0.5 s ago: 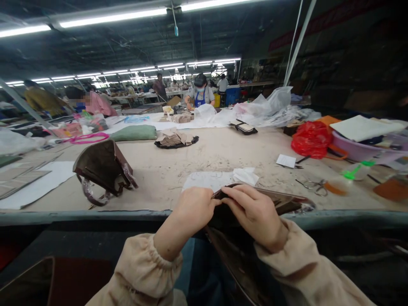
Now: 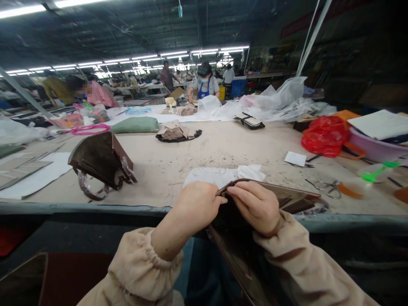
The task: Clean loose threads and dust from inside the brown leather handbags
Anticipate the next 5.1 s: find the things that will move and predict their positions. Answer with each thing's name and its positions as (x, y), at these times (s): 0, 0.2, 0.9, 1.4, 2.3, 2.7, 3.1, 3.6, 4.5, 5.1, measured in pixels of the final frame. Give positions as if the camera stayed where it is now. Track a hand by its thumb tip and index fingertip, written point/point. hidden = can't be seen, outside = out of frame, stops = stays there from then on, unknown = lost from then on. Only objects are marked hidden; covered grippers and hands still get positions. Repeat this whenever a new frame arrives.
brown leather handbag: (245, 234) (246, 232) (248, 232) (251, 231) stops
right hand: (235, 196)/(227, 191) (236, 193)/(229, 191) (235, 191)/(230, 191) (238, 195)/(237, 180) (237, 190)/(231, 176) (237, 189)/(231, 180) (241, 195)/(234, 187) (240, 193)/(231, 195) (239, 187)/(235, 190) (239, 188)/(233, 181)

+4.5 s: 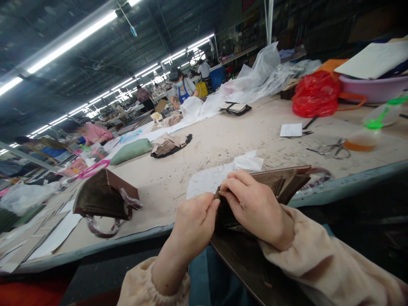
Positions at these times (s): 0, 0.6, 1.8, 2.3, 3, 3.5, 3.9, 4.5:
brown leather handbag: (250, 234) (249, 230) (255, 229) (254, 227) (254, 225) (253, 226) (253, 224) (252, 222)
left hand: (216, 201)/(213, 215) (217, 199)/(215, 211) (217, 200)/(214, 212) (218, 201)/(223, 201) (217, 200)/(220, 205) stops
right hand: (225, 189)/(223, 193) (226, 190)/(219, 184) (233, 191)/(220, 176) (229, 185)/(220, 183) (228, 189)/(218, 177) (220, 187)/(226, 190) (222, 185)/(220, 185) (220, 188)/(215, 187)

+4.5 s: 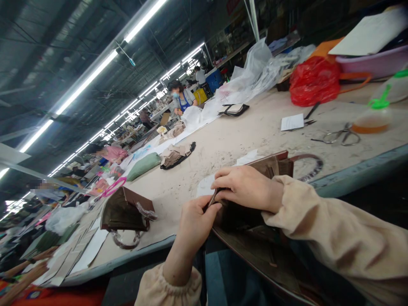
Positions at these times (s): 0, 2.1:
brown leather handbag: (252, 224) (246, 201)
right hand: (218, 194)/(215, 193) (229, 212)/(218, 199)

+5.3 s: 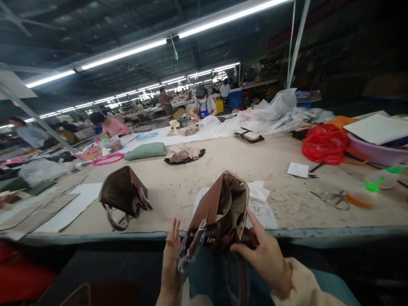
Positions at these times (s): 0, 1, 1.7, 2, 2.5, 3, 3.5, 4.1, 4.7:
brown leather handbag: (222, 212) (214, 221) (216, 221) (215, 219) (215, 220) (214, 220) (215, 221) stops
left hand: (168, 234)/(174, 218) (193, 236)/(200, 202) (197, 210)/(201, 203) (197, 207)/(201, 203) (197, 206)/(199, 205) (196, 206)/(199, 205) (196, 206)/(197, 204) (196, 206)/(198, 205) (199, 204)/(199, 209)
right hand: (233, 241)/(246, 207) (220, 220)/(211, 208) (214, 199)/(219, 201) (214, 196)/(220, 197) (212, 193)/(220, 194) (212, 191)/(218, 193) (212, 190)/(217, 192) stops

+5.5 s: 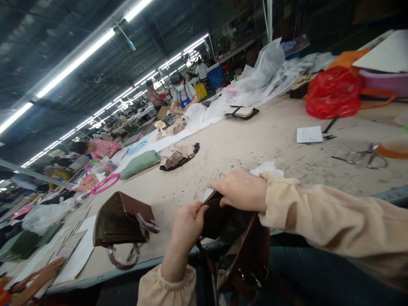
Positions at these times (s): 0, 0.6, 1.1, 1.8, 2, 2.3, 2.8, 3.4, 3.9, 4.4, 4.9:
brown leather handbag: (235, 236) (237, 236) (238, 236) (238, 234) (238, 234) (238, 233) (238, 234) (239, 234) (235, 226) (238, 219) (250, 217)
left hand: (205, 206)/(205, 217) (207, 207)/(204, 219) (214, 213)/(216, 205) (215, 195)/(212, 207) (216, 195)/(213, 206) (215, 194)/(211, 205) (217, 193)/(214, 205) (220, 185)/(216, 194) (221, 183)/(217, 191) unknown
right hand: (220, 201)/(215, 190) (221, 189)/(225, 188) (222, 190)/(226, 189) (227, 183)/(230, 184) (227, 183)/(230, 184) (227, 182)/(228, 183) (231, 179)/(230, 184) (225, 181)/(228, 183) (250, 301)/(230, 246) (250, 247)/(239, 220) (273, 179)/(261, 177)

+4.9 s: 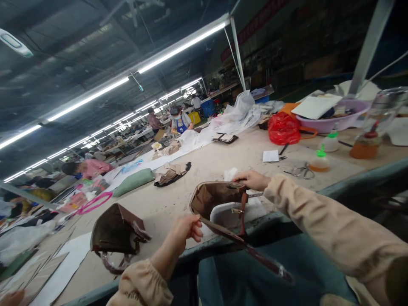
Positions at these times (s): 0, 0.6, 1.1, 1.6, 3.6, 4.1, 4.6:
left hand: (199, 215)/(201, 228) (220, 196)/(220, 188) (222, 192)/(220, 193) (218, 186)/(217, 190) stops
right hand: (236, 184)/(230, 184) (228, 187)/(224, 187) (228, 183)/(224, 183) (227, 190)/(223, 185) unknown

